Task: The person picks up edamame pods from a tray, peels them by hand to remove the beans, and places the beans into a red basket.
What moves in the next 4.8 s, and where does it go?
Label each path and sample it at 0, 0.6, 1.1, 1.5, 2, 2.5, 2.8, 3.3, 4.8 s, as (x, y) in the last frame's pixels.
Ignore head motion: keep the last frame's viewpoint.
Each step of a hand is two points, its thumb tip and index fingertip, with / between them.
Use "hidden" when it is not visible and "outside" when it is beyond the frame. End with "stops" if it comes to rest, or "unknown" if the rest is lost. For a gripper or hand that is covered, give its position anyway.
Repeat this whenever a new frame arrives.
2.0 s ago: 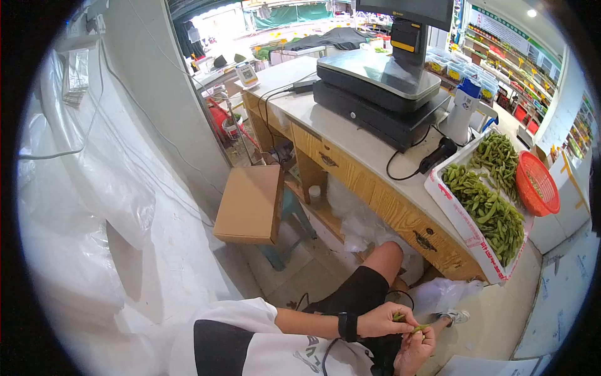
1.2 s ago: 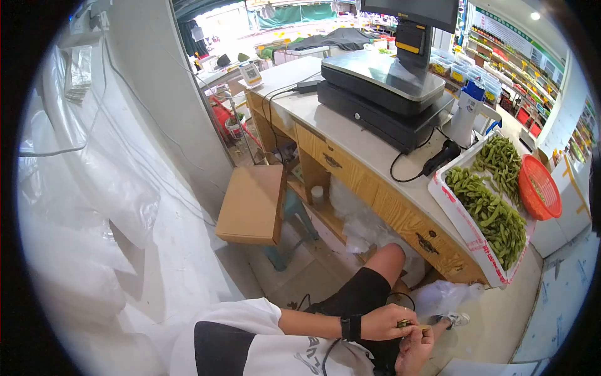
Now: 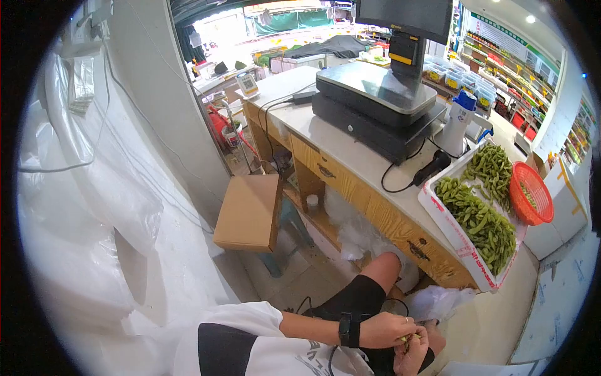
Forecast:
green edamame pod: (409, 337) (444, 295) hidden hidden hidden hidden hidden hidden hidden
handful of edamame pods: (401, 340) (430, 299) (475, 205) (475, 202) (455, 252) (430, 298) (429, 292) (434, 280) (430, 288)
handful of shelled beans: hidden hidden (450, 323) (448, 326) (451, 315) (454, 303) (463, 304) (455, 306) (451, 304)
left hand: (404, 338)/(412, 330) (437, 300)/(443, 291) (484, 201)/(484, 196) (487, 201)/(486, 198) (450, 291)/(448, 295) (445, 280)/(446, 294) (440, 276)/(440, 292) (443, 288)/(441, 289) (445, 291)/(443, 294)
right hand: (414, 330)/(410, 329) (440, 296)/(437, 292) (451, 314)/(451, 307) (449, 314)/(449, 309) (439, 299)/(436, 298) (446, 296)/(443, 295) (457, 296)/(454, 295) (448, 297)/(447, 295) (445, 298)/(445, 298)

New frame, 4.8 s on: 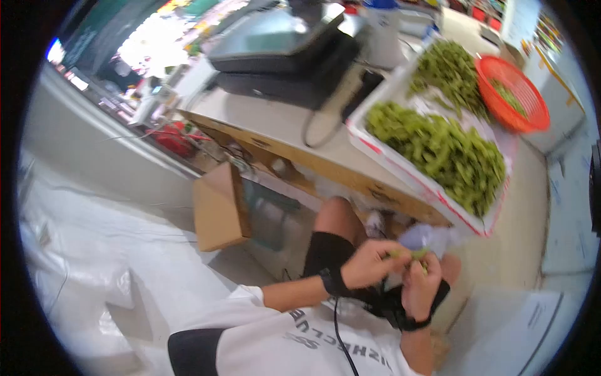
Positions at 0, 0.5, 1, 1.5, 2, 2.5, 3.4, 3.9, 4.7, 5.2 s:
green edamame pod: (413, 255) (405, 248) (396, 253) (400, 252) (400, 233) hidden hidden hidden hidden hidden
handful of edamame pods: (387, 256) (387, 244) (384, 249) (379, 243) (359, 231) (349, 239) (344, 242) (350, 239) (358, 246) (360, 246)
handful of shelled beans: (424, 267) (434, 271) (431, 269) (429, 268) (436, 241) (423, 242) (401, 243) (400, 251) (399, 250) (392, 248)
left hand: (406, 258)/(409, 258) (400, 247)/(399, 253) (398, 252)/(390, 263) (391, 245)/(386, 258) (372, 233)/(377, 246) (360, 242)/(366, 251) (363, 244)/(373, 244) (371, 244)/(370, 239) (375, 244)/(375, 236) (372, 237)/(375, 237)
right hand: (414, 261)/(413, 262) (419, 258)/(420, 255) (399, 263)/(405, 251) (437, 252)/(427, 257) (419, 232)/(418, 237) (428, 112)/(437, 118) (381, 240)/(382, 235) (383, 242)/(383, 239) (385, 242)/(386, 243) (381, 240)/(382, 243)

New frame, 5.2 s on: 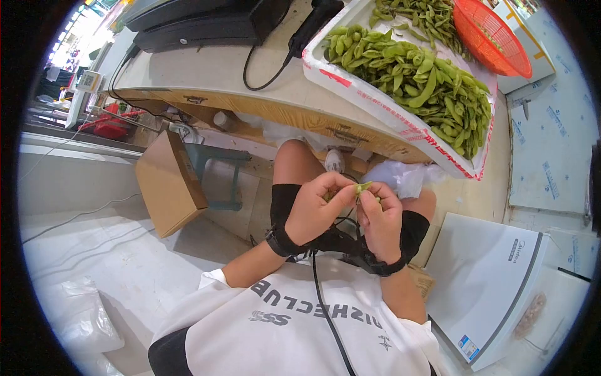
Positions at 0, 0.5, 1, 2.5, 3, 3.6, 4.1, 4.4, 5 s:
handful of edamame pods: (339, 204) (340, 204) hidden (341, 203) (362, 49) (367, 154) (364, 220) (362, 221) (354, 204)
handful of shelled beans: (377, 200) (367, 215) hidden (368, 215) (379, 228) (410, 220) (397, 218) (422, 214) (406, 215)
left hand: (352, 191)/(355, 190) (354, 198)/(353, 190) (349, 199)/(350, 191) (357, 195)/(356, 188) (384, 34)/(375, 30) (414, 165)/(415, 168) (378, 192)/(384, 206) (378, 201)/(383, 215) (378, 205)/(376, 202)
right hand: (362, 193)/(363, 195) (364, 195)/(360, 191) (371, 194)/(366, 194) (367, 193)/(361, 193) (381, 203)/(373, 217) (393, 216)/(391, 205) (379, 211)/(378, 210) (408, 205)/(406, 202) (392, 207)/(387, 201)

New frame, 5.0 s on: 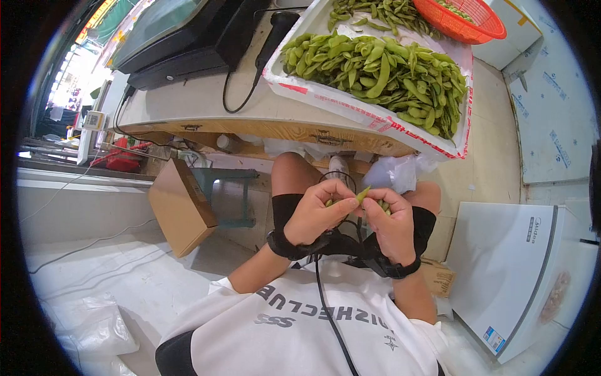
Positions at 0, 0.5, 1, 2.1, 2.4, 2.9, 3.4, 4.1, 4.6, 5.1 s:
green edamame pod: (362, 196) (361, 191) (363, 195) (367, 199) (354, 190) (363, 166) hidden hidden hidden hidden
handful of edamame pods: (330, 202) (328, 202) (332, 207) (336, 208) (322, 200) (301, 202) hidden hidden hidden hidden
handful of shelled beans: (385, 207) (383, 206) (384, 208) (373, 220) (381, 211) (402, 169) (455, 64) (475, 0) hidden hidden
left hand: (353, 200)/(352, 198) (355, 199)/(352, 191) (356, 207)/(354, 198) (355, 197)/(354, 195) (345, 187)/(346, 186) (323, 189)/(332, 185) (330, 205)/(338, 202) (325, 188)/(332, 186) (323, 180)/(335, 181) (371, 240)/(386, 240)
right hand: (368, 200)/(364, 196) (368, 200)/(364, 193) (367, 201)/(365, 199) (369, 203)/(364, 196) (387, 195)/(372, 195) (376, 163)/(377, 166) (372, 36)/(384, 34) outside outside (357, 271)/(365, 257)

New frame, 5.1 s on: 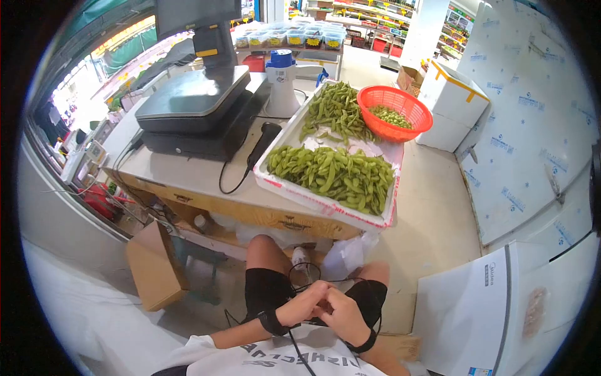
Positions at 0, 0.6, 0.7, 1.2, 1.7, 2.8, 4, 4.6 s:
green edamame pod: hidden (363, 320) (364, 320) (360, 312) (323, 313) (304, 315) (323, 160) hidden
left hand: (323, 283)/(336, 290) (356, 322)/(356, 319) (360, 322)/(359, 318) (355, 314)/(352, 313) (317, 317)/(317, 315) (298, 317)/(299, 312) (237, 271)/(245, 268) (271, 258)/(280, 250)
right hand: (314, 309)/(320, 299) (368, 325)/(365, 319) (369, 323)/(364, 318) (368, 313)/(360, 310) (329, 313)/(323, 312) (303, 319)/(304, 316) (333, 156)/(334, 158) (276, 279)/(275, 268)

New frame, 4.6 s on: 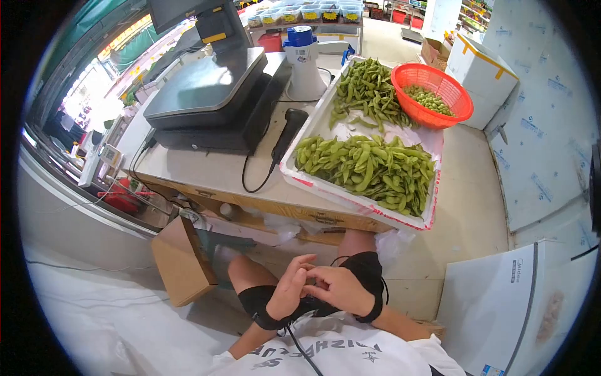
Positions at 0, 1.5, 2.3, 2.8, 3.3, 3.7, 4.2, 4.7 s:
green edamame pod: hidden (316, 259) (318, 264) (318, 265) (309, 265) (306, 271) stops
left hand: (304, 269)/(313, 257) (309, 268)/(309, 264) (309, 270)/(309, 270) (313, 274)/(314, 266) (300, 268)/(307, 267) (301, 271)/(303, 270) (305, 274)/(304, 268) (302, 274)/(295, 272)
right hand: (309, 290)/(308, 277) (321, 264)/(316, 263) (321, 266)/(322, 268) (318, 270)/(319, 272) (316, 269)/(315, 269) (310, 273)/(309, 262) (335, 257)/(327, 263) (325, 260)/(319, 269)

